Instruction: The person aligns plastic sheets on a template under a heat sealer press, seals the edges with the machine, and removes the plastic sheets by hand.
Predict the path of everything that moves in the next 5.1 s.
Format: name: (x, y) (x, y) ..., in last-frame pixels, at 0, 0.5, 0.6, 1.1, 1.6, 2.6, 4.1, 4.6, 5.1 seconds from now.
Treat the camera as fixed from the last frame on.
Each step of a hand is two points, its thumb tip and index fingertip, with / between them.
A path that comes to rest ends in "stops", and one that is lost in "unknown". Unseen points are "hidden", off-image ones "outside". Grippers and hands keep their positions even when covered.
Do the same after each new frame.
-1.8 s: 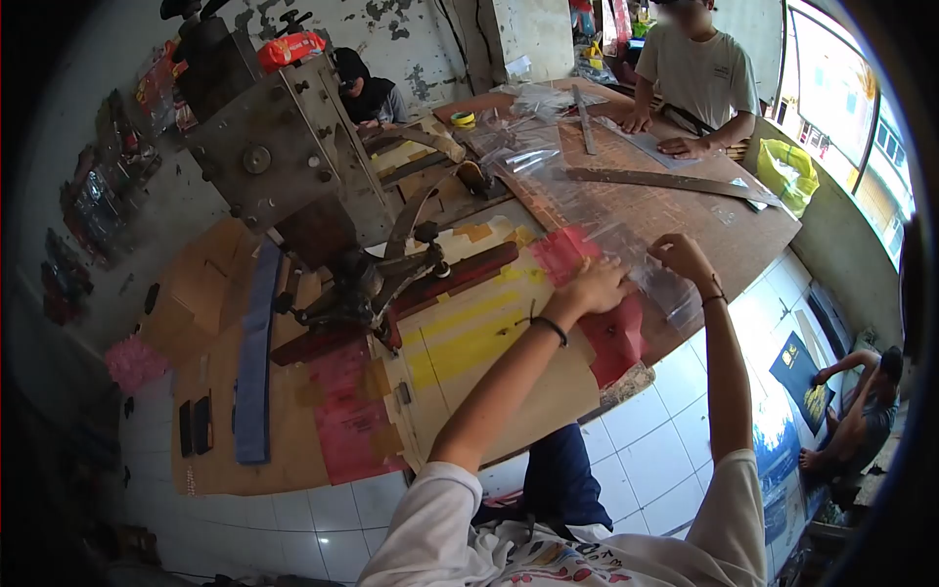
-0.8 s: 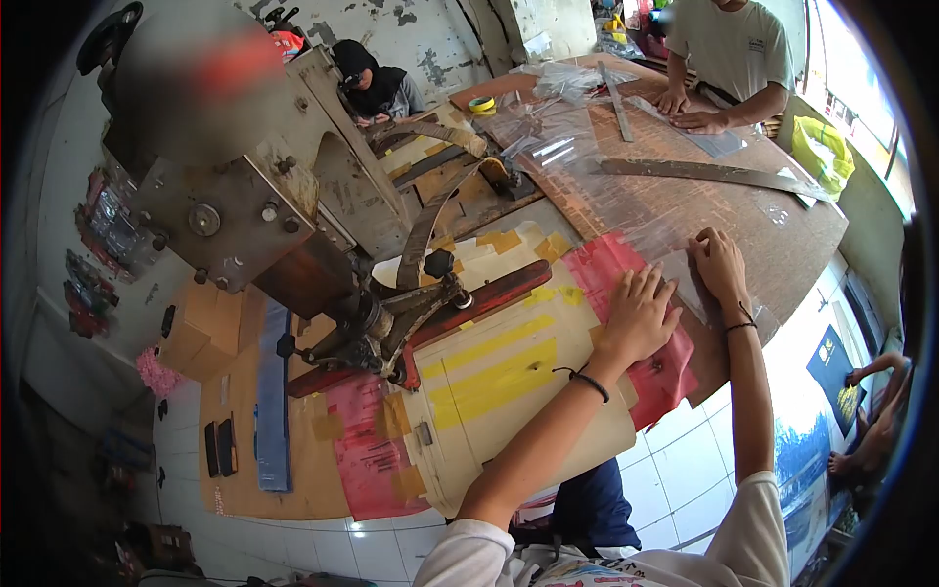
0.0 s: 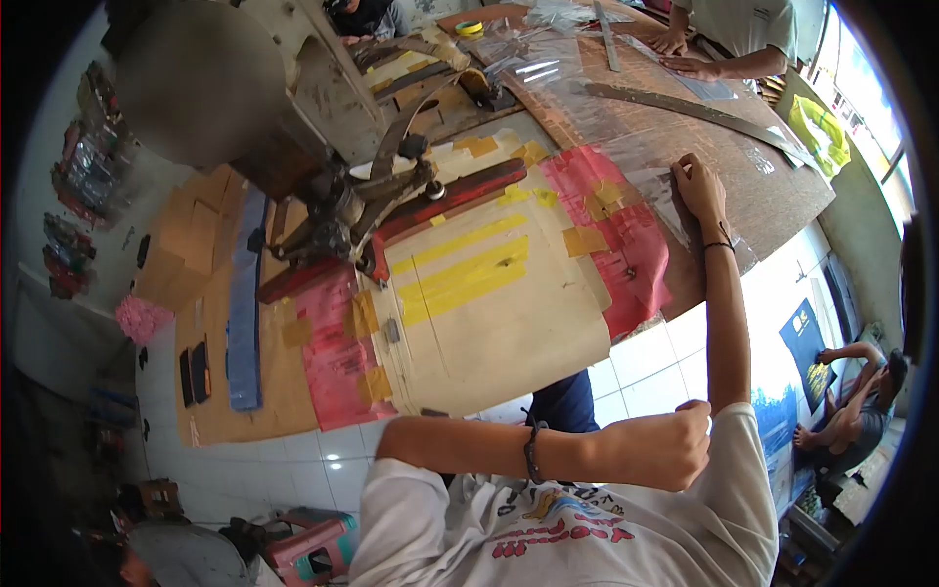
small grey metal block: (434, 414) (434, 414) (434, 414) (434, 372) (535, 303) (509, 307) (527, 295) (527, 294) (392, 349)
small dark metal pin: hidden hidden hidden hidden hidden hidden hidden (161, 123) (306, 321)
left hand: (678, 447)/(674, 439) (661, 527)/(662, 512) (669, 533)/(673, 513) (661, 527)/(663, 515) (446, 377)/(437, 360) (433, 380)/(426, 357) (194, 103)/(191, 112) (156, 130)/(156, 128) (301, 340)/(305, 313)
right hand: (676, 166)/(682, 167) (557, 290)/(532, 260) (464, 421)/(435, 393) (452, 387)/(428, 344) (525, 320)/(519, 307) (516, 324)/(510, 308) (531, 305)/(529, 292) (530, 307)/(532, 290) (392, 354)/(379, 335)

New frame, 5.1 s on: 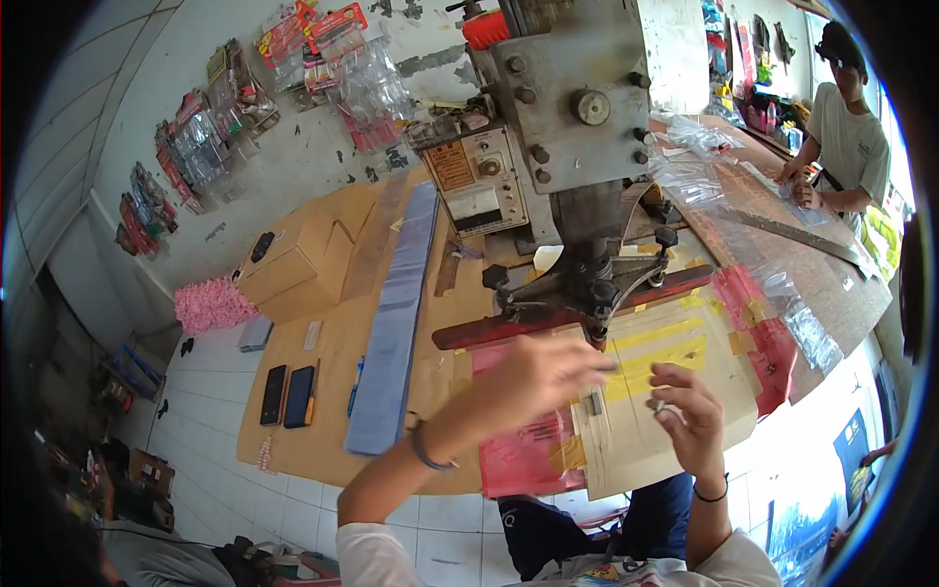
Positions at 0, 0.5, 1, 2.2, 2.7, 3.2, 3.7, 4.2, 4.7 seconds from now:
small grey metal block: (656, 406) (664, 385) (736, 189) (647, 156) hidden hidden hidden hidden hidden
small dark metal pin: (612, 370) (656, 385) hidden hidden hidden hidden hidden hidden hidden
left hand: (600, 387)/(610, 363) (652, 396)/(657, 375) (677, 488)/(706, 462) (694, 456)/(699, 443) (694, 451)/(695, 442) (678, 466)/(689, 460) (685, 461)/(688, 459) (418, 445)/(398, 431) (384, 432)/(375, 433)
right hand: (649, 413)/(654, 393) (656, 402)/(660, 375) (742, 192)/(734, 188) (649, 158)/(652, 156) (626, 130)/(633, 130) (719, 171)/(709, 159) (749, 398)/(743, 384) (703, 410)/(700, 403) (701, 403)/(700, 398)

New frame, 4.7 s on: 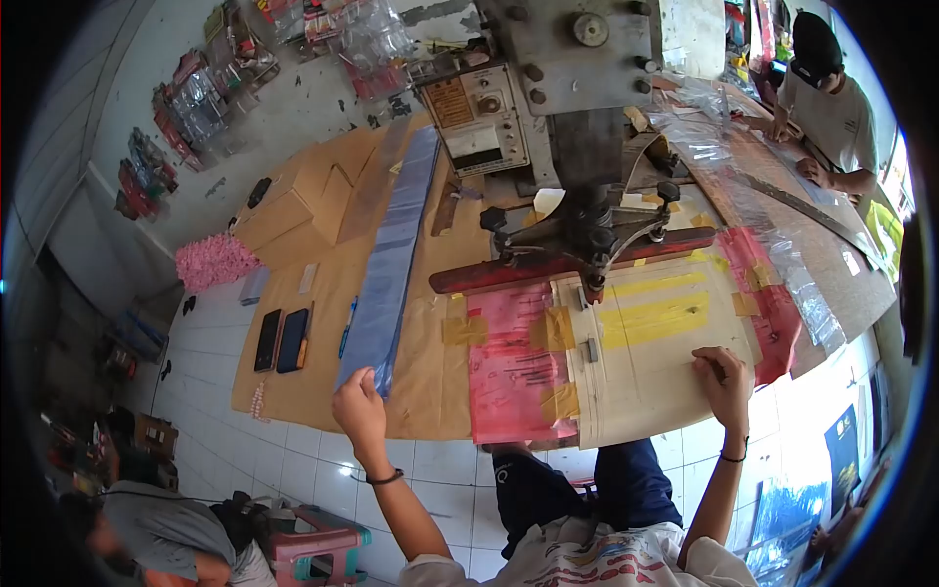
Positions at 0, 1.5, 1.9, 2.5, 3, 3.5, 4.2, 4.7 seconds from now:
clear plastic sheet: hidden hidden hidden hidden (382, 295) (342, 296) (381, 298) (364, 301)
left hand: (374, 373)/(365, 374) (366, 382)/(364, 381) (358, 378)/(355, 377) (359, 370)/(353, 373) (348, 356)/(351, 357) (287, 295)/(288, 300) (371, 376)/(357, 365) (422, 288)/(399, 263)
right hand: (701, 362)/(700, 356) (676, 382)/(672, 373) (666, 393)/(661, 382) (664, 394)/(660, 385) (375, 415)/(371, 399) (365, 391)/(364, 373) (361, 329)/(355, 337) (314, 402)/(303, 405)

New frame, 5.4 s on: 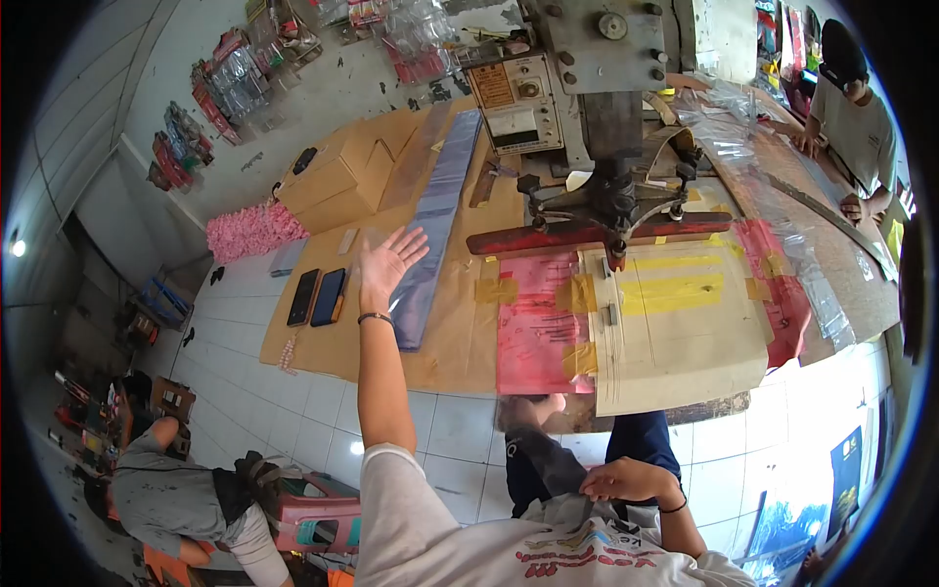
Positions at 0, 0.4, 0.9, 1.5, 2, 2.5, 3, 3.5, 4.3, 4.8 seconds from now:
clear plastic sheet: (462, 367) (438, 360) (692, 396) (679, 420) (660, 350) (651, 331) (652, 310) (646, 314) (650, 330) (648, 328)
left hand: (367, 230)/(401, 226) (334, 237)/(357, 217) (640, 413)/(688, 374) (657, 450)/(652, 411) (662, 374)/(656, 322) (647, 347)/(644, 313) (651, 340)/(644, 298) (636, 321)/(628, 279) (640, 317)/(628, 274) (634, 309)/(625, 268)
right hand: (593, 491)/(583, 491) (622, 484)/(619, 485) (645, 492)/(657, 422) (701, 369)/(711, 331) (677, 329)/(675, 304) (656, 312)/(653, 280) (658, 298)/(654, 282) (656, 311)/(650, 276) (658, 310)/(652, 275) (658, 302)/(653, 277)

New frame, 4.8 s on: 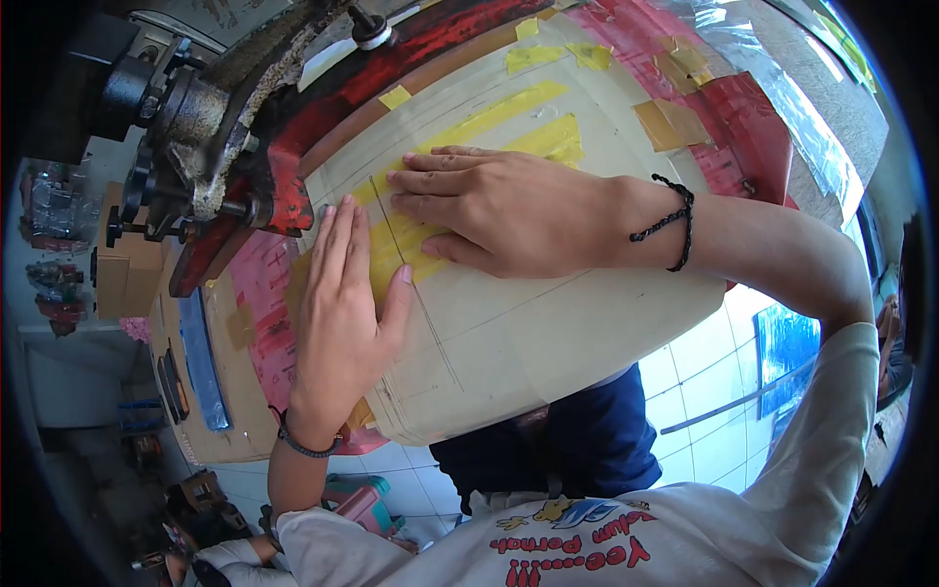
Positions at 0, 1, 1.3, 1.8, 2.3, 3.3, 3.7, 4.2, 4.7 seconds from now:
clear plastic sheet: (437, 301) (433, 291) (427, 294) (427, 280) (424, 279) stops
left hand: (400, 274)/(353, 209) (400, 273)/(359, 203) (414, 274)/(357, 207) (440, 301)/(366, 215) (438, 306)/(361, 217) (436, 304)/(364, 213) (435, 305)/(363, 213) (430, 299)/(362, 214) (424, 318)/(415, 279)
right hand: (433, 248)/(407, 199) (435, 240)/(402, 188) (441, 268)/(407, 224) (447, 255)/(408, 211) (446, 253)/(407, 198) (440, 247)/(418, 196) (439, 245)/(418, 194) (442, 267)/(410, 221) (451, 255)/(426, 227)

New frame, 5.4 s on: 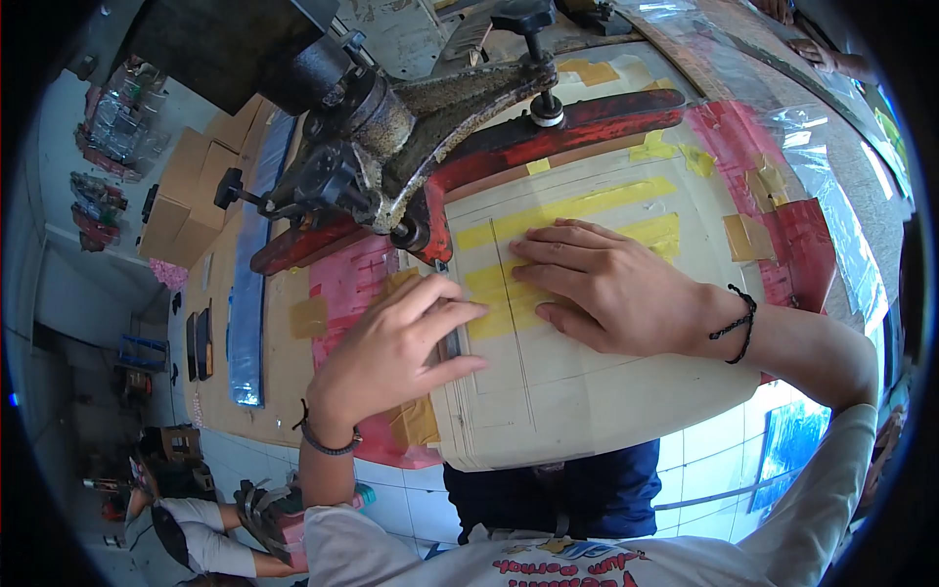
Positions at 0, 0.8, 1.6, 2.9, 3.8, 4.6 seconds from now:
clear plastic sheet: (521, 338) (521, 335) (511, 341) (515, 344) (532, 337) (546, 298)
left hand: (477, 362)/(476, 312) (480, 389)/(471, 322) (496, 370)/(467, 274) (498, 369)/(467, 274) outside/(522, 557) (508, 438)/(497, 419)
right hand: (553, 311)/(532, 277) (550, 310)/(527, 275) (551, 311)/(534, 274) (554, 309)/(535, 274) (552, 328)/(535, 305) (569, 426)/(577, 397)

